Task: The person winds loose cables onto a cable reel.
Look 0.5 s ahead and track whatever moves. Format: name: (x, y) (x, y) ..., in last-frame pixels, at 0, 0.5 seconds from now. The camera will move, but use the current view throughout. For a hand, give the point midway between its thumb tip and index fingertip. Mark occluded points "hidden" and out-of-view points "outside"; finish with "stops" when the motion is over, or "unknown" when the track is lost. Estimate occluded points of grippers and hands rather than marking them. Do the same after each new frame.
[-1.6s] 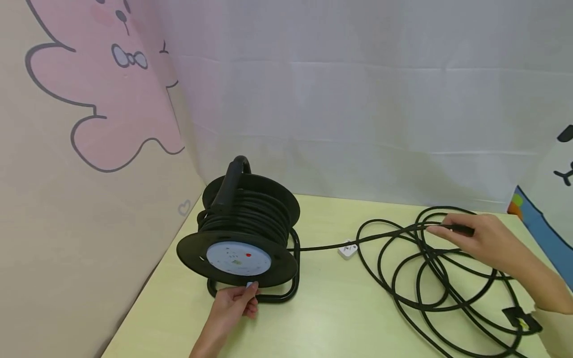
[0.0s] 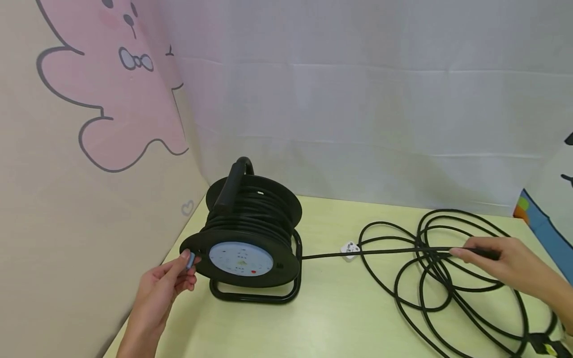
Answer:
left hand: (195, 255) (203, 245)

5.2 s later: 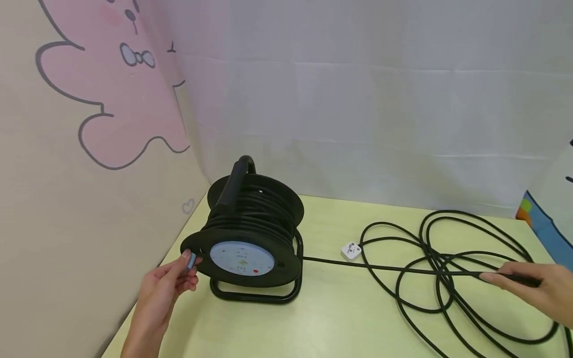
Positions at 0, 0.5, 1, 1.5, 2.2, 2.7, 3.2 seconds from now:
left hand: (195, 255) (200, 247) (220, 243) (252, 249) (293, 263) (301, 278) (287, 288)
right hand: (490, 278) (457, 281) (429, 275) (401, 270) (373, 257) (374, 260) (412, 252)

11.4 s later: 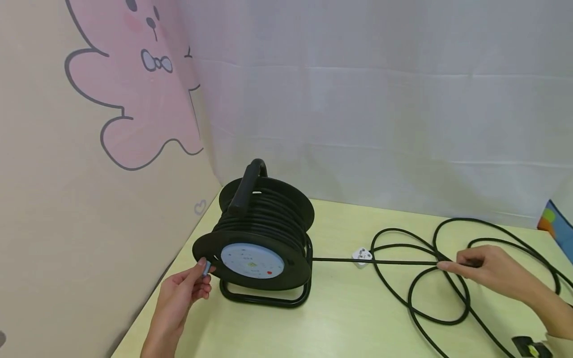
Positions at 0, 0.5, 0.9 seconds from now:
left hand: (210, 265) (209, 251) (224, 245)
right hand: (456, 269) (423, 268) (399, 265)

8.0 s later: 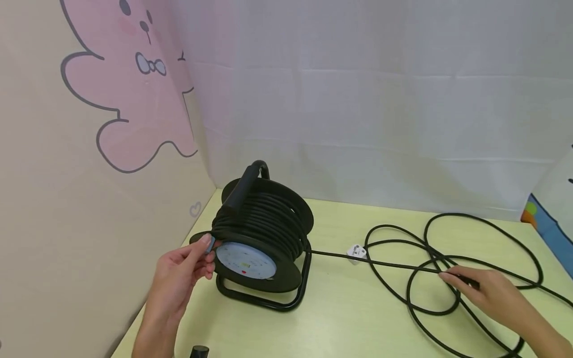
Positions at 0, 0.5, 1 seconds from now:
left hand: (213, 242) (235, 249) (276, 262)
right hand: (441, 275) (432, 272) (415, 265)

